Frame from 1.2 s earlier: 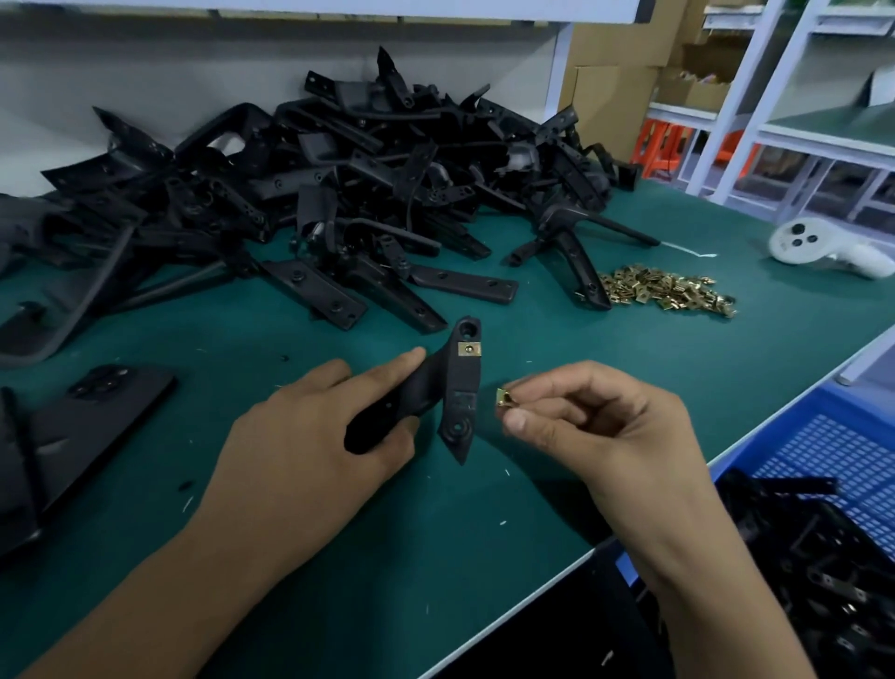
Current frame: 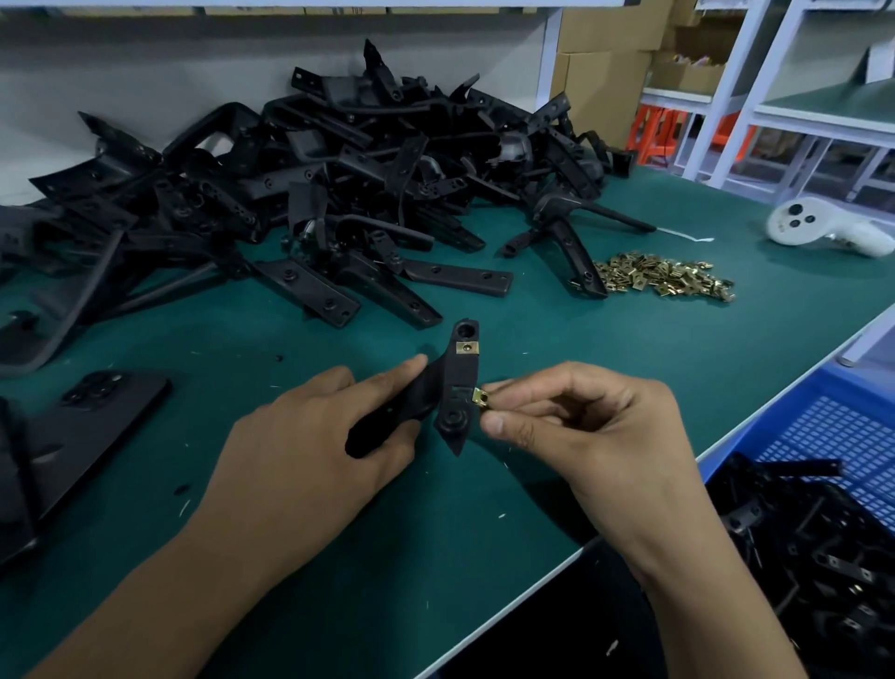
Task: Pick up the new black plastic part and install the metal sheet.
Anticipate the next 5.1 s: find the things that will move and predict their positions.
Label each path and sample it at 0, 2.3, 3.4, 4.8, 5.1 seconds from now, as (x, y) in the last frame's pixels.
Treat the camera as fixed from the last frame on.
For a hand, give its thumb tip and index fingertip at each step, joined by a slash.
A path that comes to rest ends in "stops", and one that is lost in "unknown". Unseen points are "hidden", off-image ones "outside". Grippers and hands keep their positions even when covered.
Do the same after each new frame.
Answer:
black plastic bracket: (566, 248) (566, 248) (570, 244) (403, 377) (391, 365)

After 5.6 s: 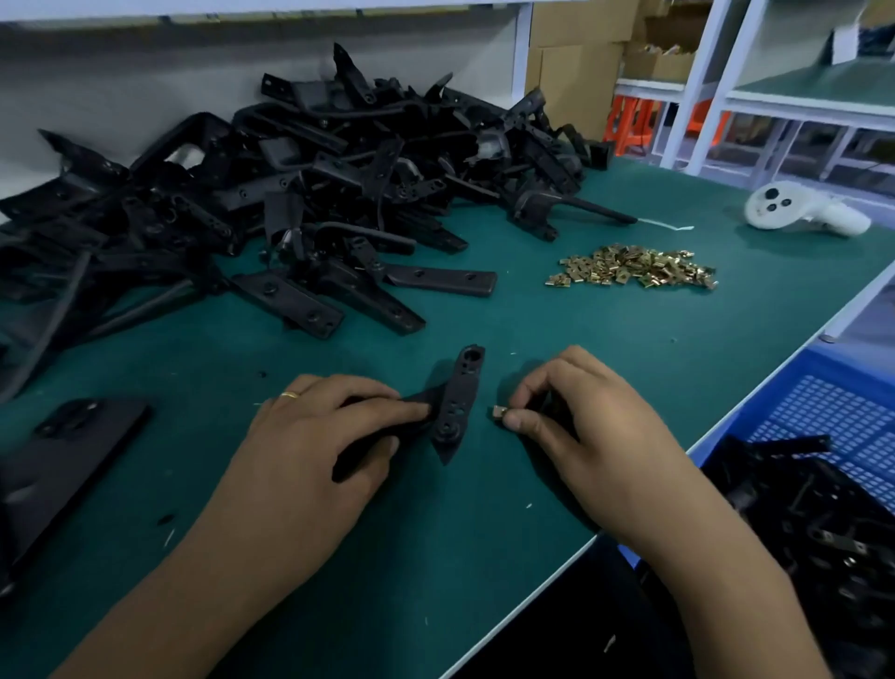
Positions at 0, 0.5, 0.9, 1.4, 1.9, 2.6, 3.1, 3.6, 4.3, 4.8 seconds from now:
black plastic bracket: (417, 414) (428, 415) (426, 418) (427, 421) (428, 443) (415, 412) (421, 409) (413, 406) stops
small brass metal clip: (498, 412) (509, 395) (504, 396) (505, 396) (516, 433) (467, 369) stops
small brass metal clip: hidden hidden hidden hidden hidden hidden hidden (481, 431) (491, 401) (475, 408)
left hand: (393, 444)/(429, 406) (400, 456)/(446, 424) (400, 460)/(450, 425) (400, 463)/(454, 428) (405, 463)/(452, 454) (389, 445)/(429, 417) (390, 440)/(428, 410) (384, 450)/(426, 418) (389, 449)/(429, 412) (387, 449)/(428, 422)
right hand: (506, 414)/(518, 416) (518, 402)/(528, 404) (513, 400)/(524, 402) (514, 404)/(523, 404) (520, 446)/(505, 401) (586, 299)/(577, 287) (586, 319)/(577, 311) (486, 432)/(500, 418) (507, 389)/(498, 437) (490, 386)/(477, 435)

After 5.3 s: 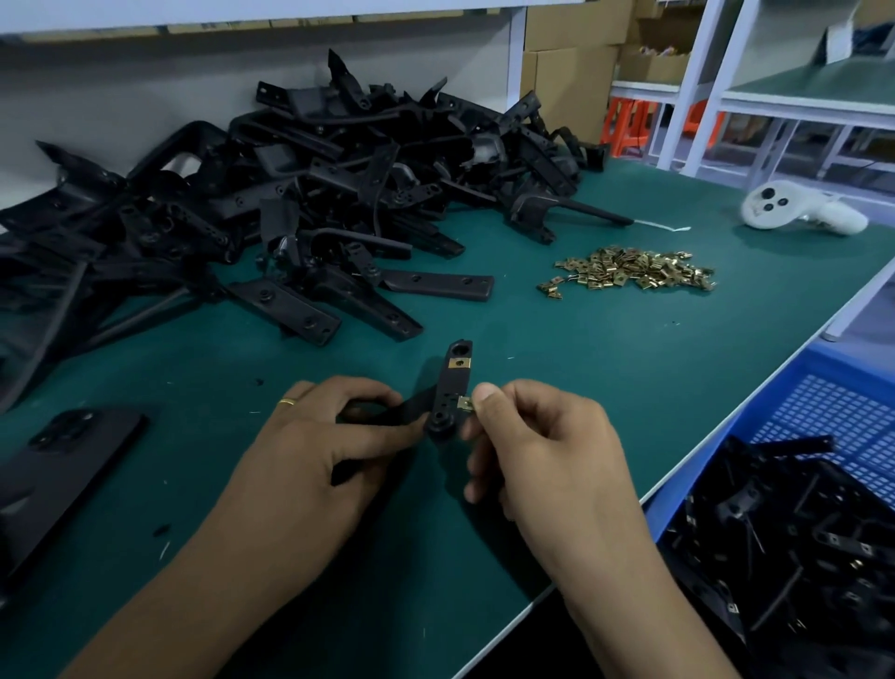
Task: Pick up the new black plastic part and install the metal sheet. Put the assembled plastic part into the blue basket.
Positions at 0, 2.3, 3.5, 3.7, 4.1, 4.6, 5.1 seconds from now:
black plastic bracket: (369, 302) (369, 302) (389, 393) (393, 412) (399, 413) (402, 419) (414, 422)
small brass metal clip: hidden hidden hidden hidden hidden (538, 368) (512, 382)
left hand: (396, 458)/(438, 438) (314, 375)/(333, 358) (363, 441)/(393, 384) (356, 453)/(386, 396) (389, 451)/(387, 396) (385, 469)/(396, 398) (395, 475)/(419, 394)
right hand: (482, 387)/(475, 446) (462, 385)/(482, 335) (554, 337)/(556, 329) (557, 295)/(568, 291) (549, 352)/(553, 343) (552, 373)/(549, 376) (524, 392)/(514, 385)

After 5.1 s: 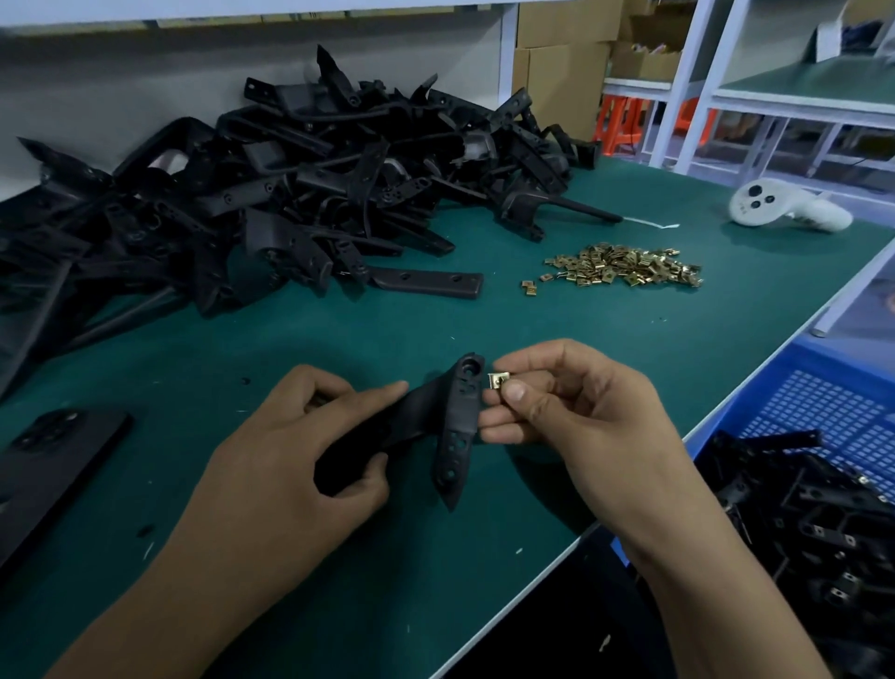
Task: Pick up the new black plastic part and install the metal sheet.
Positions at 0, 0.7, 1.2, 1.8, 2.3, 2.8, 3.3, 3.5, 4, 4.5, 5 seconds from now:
black plastic bracket: (403, 420) (407, 420) (420, 449) (402, 422) (403, 423) (408, 423) (406, 416) (408, 413) (410, 412) (408, 413) (401, 410)
small brass metal clip: (498, 379) (491, 388) (488, 390) (460, 374) (457, 372) (458, 372) (452, 361) (455, 360) (457, 358) (455, 359) (450, 354)
small brass metal clip: hidden hidden hidden hidden hidden (496, 395) (478, 397) (477, 399) (475, 398) (475, 397) (460, 389)
left hand: (381, 473)/(405, 391) (384, 469)/(417, 401) (410, 498)/(461, 427) (396, 472)/(407, 397) (391, 471)/(405, 405) (388, 467)/(410, 408) (380, 458)/(408, 404) (381, 456)/(412, 406) (384, 454)/(418, 406) (382, 453)/(419, 405) (387, 459)/(427, 415)
right hand: (510, 389)/(500, 382) (507, 379)/(499, 412) (507, 385)/(507, 403) (582, 286)/(565, 271) (564, 354)/(558, 354) (505, 404)/(496, 408) (498, 390)/(492, 432) (492, 388)/(484, 429) (482, 382)/(479, 431) (485, 383)/(482, 433) (467, 372)/(477, 421)

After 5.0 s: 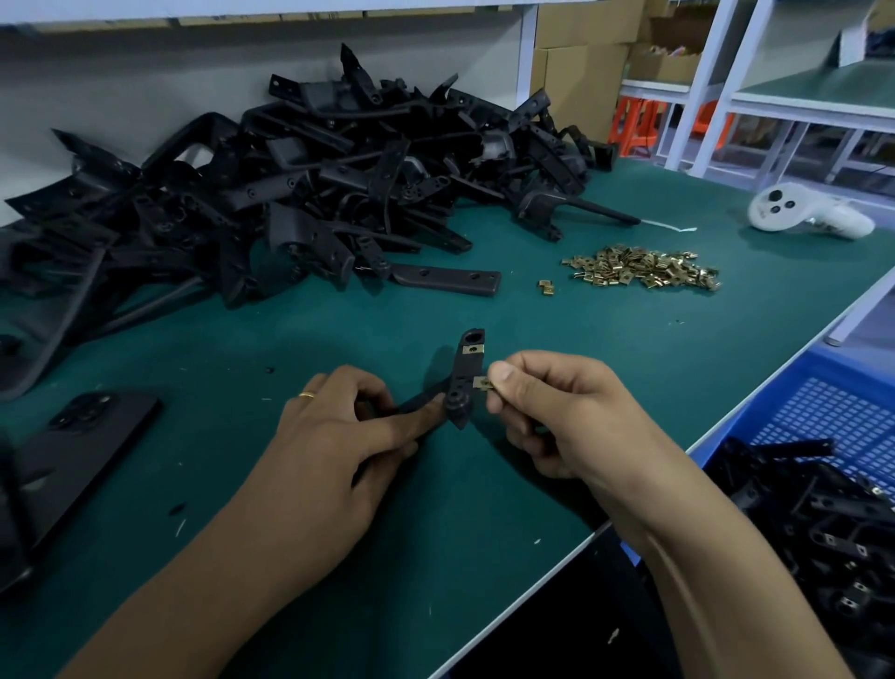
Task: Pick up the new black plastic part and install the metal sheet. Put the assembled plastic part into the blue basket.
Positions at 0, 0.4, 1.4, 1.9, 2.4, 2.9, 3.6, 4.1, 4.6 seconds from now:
black plastic bracket: (438, 279) (438, 279) (438, 279) (438, 279) (438, 279) (427, 315) (381, 410) (400, 435) (383, 436)

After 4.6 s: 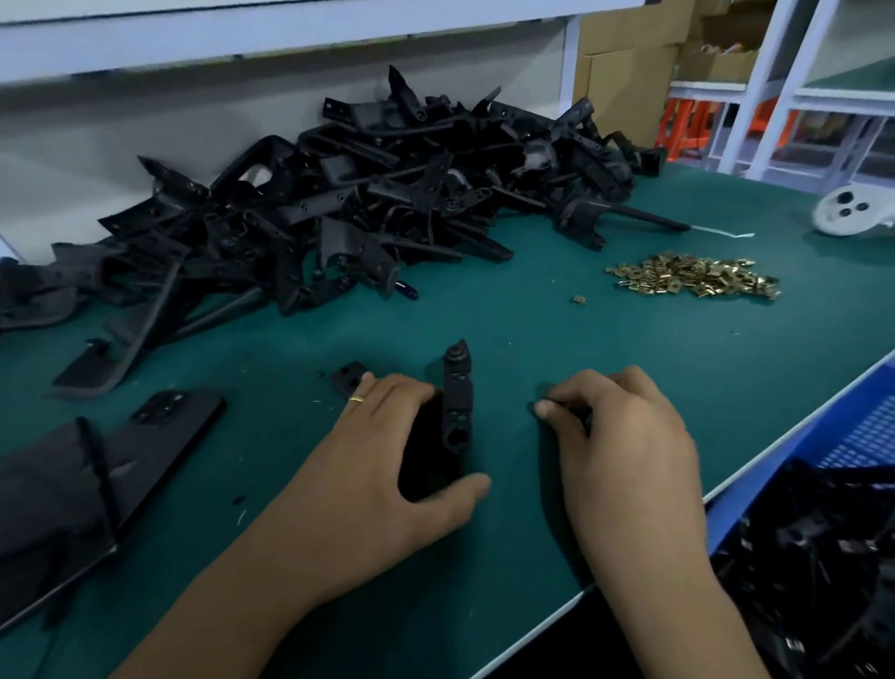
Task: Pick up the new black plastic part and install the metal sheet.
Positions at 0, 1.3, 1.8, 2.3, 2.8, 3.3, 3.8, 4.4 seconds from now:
black plastic bracket: (427, 441) (448, 456) (447, 457) (447, 457) (451, 469) (441, 445) (458, 446) (456, 450)
small brass metal clip: hidden (514, 406) (514, 405) (524, 408) (529, 419) (490, 390) stops
left hand: (488, 485)/(451, 410) (524, 518)/(486, 429) (521, 520)/(482, 430) (525, 519)/(499, 426) (520, 534)/(508, 427) (507, 508)/(477, 410) (514, 503)/(479, 409) (512, 498)/(476, 414)
right hand: (549, 397)/(553, 402) (521, 413)/(526, 404) (520, 409)/(527, 404) (540, 419)/(533, 403) (545, 425)/(525, 378) (613, 331)/(605, 325) (588, 319)/(583, 317) (509, 426)/(506, 407)

